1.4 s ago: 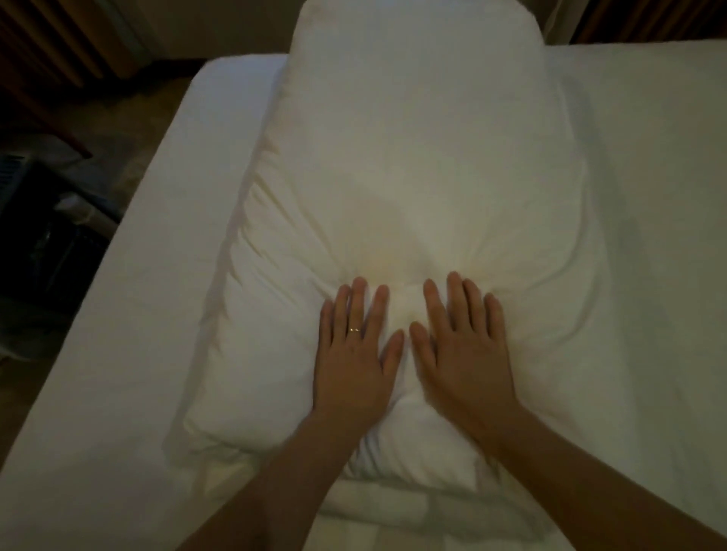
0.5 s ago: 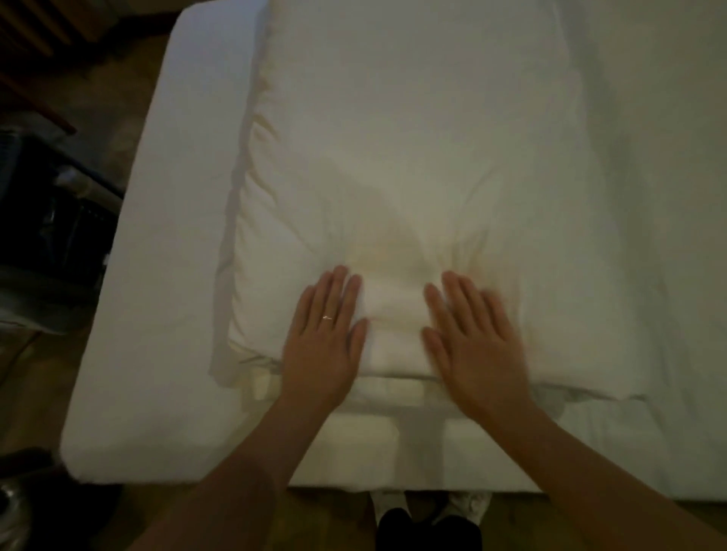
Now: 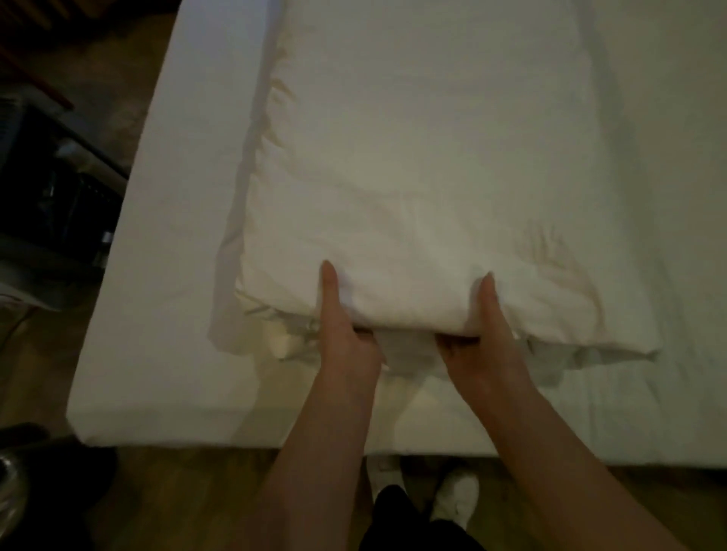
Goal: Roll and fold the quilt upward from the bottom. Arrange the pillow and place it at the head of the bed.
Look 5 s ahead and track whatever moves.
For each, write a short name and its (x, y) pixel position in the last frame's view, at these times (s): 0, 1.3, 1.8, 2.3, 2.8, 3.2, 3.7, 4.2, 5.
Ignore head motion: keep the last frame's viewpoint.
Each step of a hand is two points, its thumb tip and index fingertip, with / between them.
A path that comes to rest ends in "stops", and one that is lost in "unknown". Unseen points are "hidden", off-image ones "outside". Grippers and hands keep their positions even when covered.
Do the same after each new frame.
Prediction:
folded white quilt: (432, 148) (403, 151) stops
left hand: (337, 264)/(356, 259) (374, 238)/(357, 199) (406, 86)/(394, 67) outside outside outside (391, 67)/(371, 68) (462, 166)/outside unknown
right hand: (478, 275)/(462, 275) (487, 247)/(499, 211) (443, 90)/(445, 75) outside outside outside (464, 4)/(468, 10) (537, 139)/outside unknown

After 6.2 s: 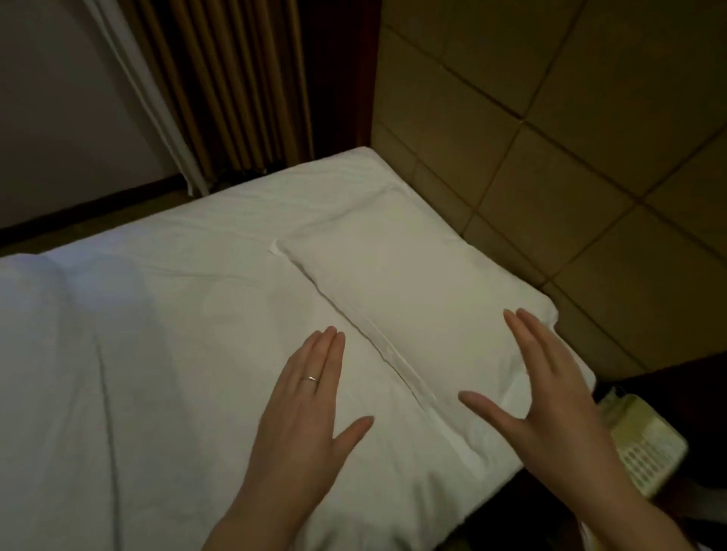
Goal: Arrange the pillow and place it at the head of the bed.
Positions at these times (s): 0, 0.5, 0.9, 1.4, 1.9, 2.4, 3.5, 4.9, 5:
white pillow: (415, 301) (392, 274) (398, 274) (391, 300) (269, 367) outside outside outside outside
left hand: (375, 421)/(342, 338) (386, 275)/(369, 309) (384, 282)/(357, 318) (363, 299)/(333, 333) (144, 399)/(126, 424) outside outside outside outside
right hand: (466, 395)/(507, 308) (432, 255)/(449, 229) (420, 253)/(445, 248) (414, 269)/(438, 276) (313, 335)/(355, 351) outside outside outside outside

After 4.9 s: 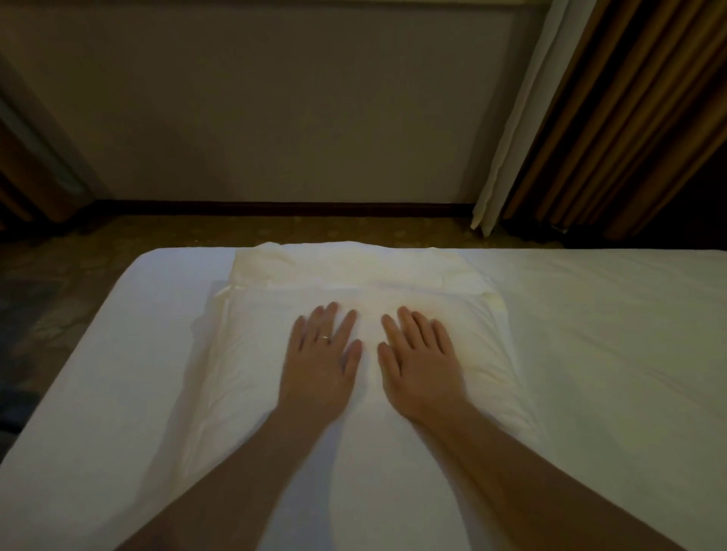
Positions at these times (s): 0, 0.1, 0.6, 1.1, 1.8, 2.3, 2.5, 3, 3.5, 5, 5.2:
white pillow: (369, 415) (369, 415) (369, 415) (369, 415) (369, 415) (369, 415) (369, 415) (367, 459) (370, 422) stops
left hand: (352, 342)/(348, 316) (330, 334)/(322, 312) (366, 359)/(362, 330) (364, 474)/(349, 430) outside outside outside outside outside (354, 354)/(349, 312) (298, 341)/(284, 309)
right hand: (388, 346)/(389, 314) (395, 340)/(400, 309) (382, 366)/(384, 335) (388, 458)/(388, 420) outside outside outside outside outside (359, 356)/(361, 316) (413, 340)/(426, 308)

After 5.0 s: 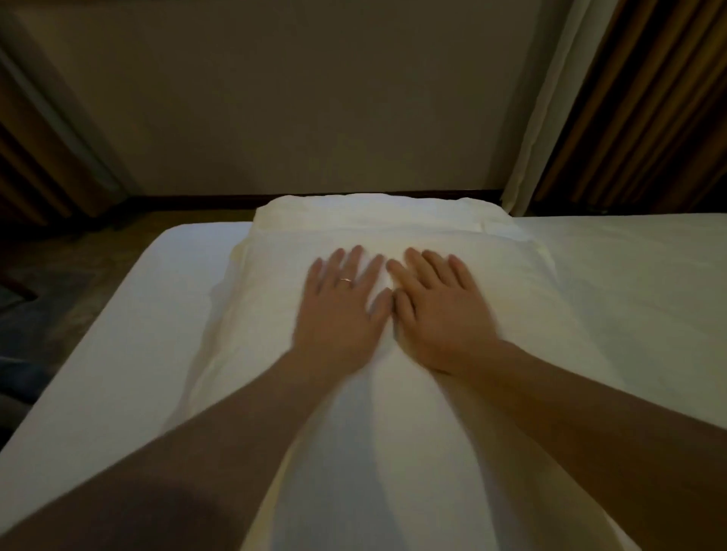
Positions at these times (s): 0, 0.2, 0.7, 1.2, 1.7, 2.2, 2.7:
left hand: (386, 285)/(379, 249) (323, 282)/(309, 254) (325, 351)/(296, 314) outside unknown
right hand: (392, 291)/(393, 252) (452, 278)/(464, 249) (495, 360)/(507, 319) outside unknown

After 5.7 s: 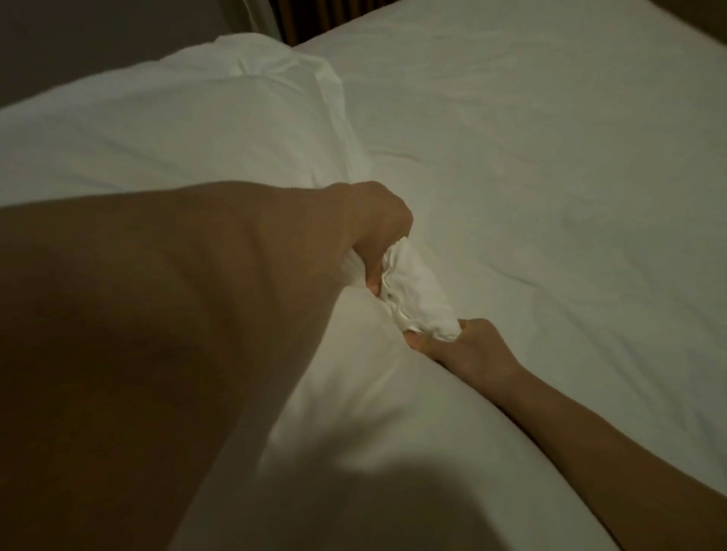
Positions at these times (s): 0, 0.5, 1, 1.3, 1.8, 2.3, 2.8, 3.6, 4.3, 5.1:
folded white quilt: (204, 66) (214, 60) outside outside outside outside outside stops
white pillow: (273, 284) (288, 288) (574, 177) (560, 177) outside outside (564, 202) stops
right hand: (407, 333)/(427, 353) (457, 281)/(461, 291) outside outside outside outside outside outside outside outside

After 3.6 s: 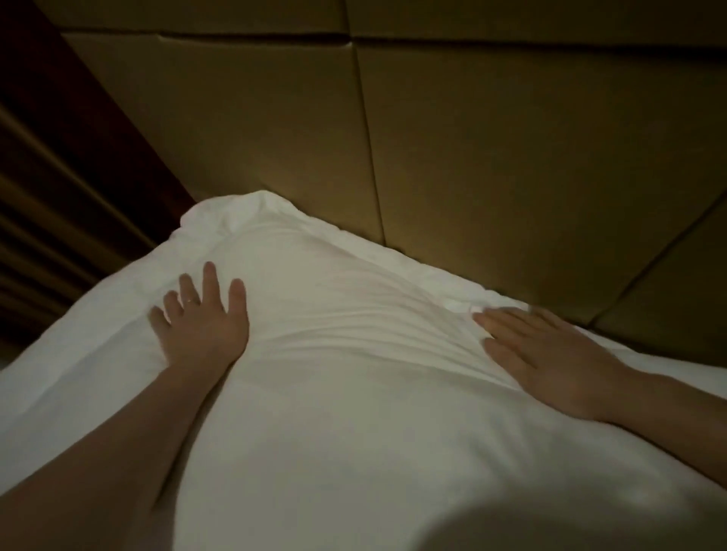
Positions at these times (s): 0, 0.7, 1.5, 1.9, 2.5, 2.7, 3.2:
left hand: (233, 286)/(203, 268) outside/(358, 458) outside outside (120, 420)/(76, 399) (108, 426)/(69, 420) (253, 516)/(204, 500)
right hand: (498, 333)/(473, 303) (434, 532)/(425, 425) outside/(699, 521) (349, 460)/(327, 391) (192, 307)/(189, 270) (233, 274)/(237, 246) (293, 396)/(280, 343)

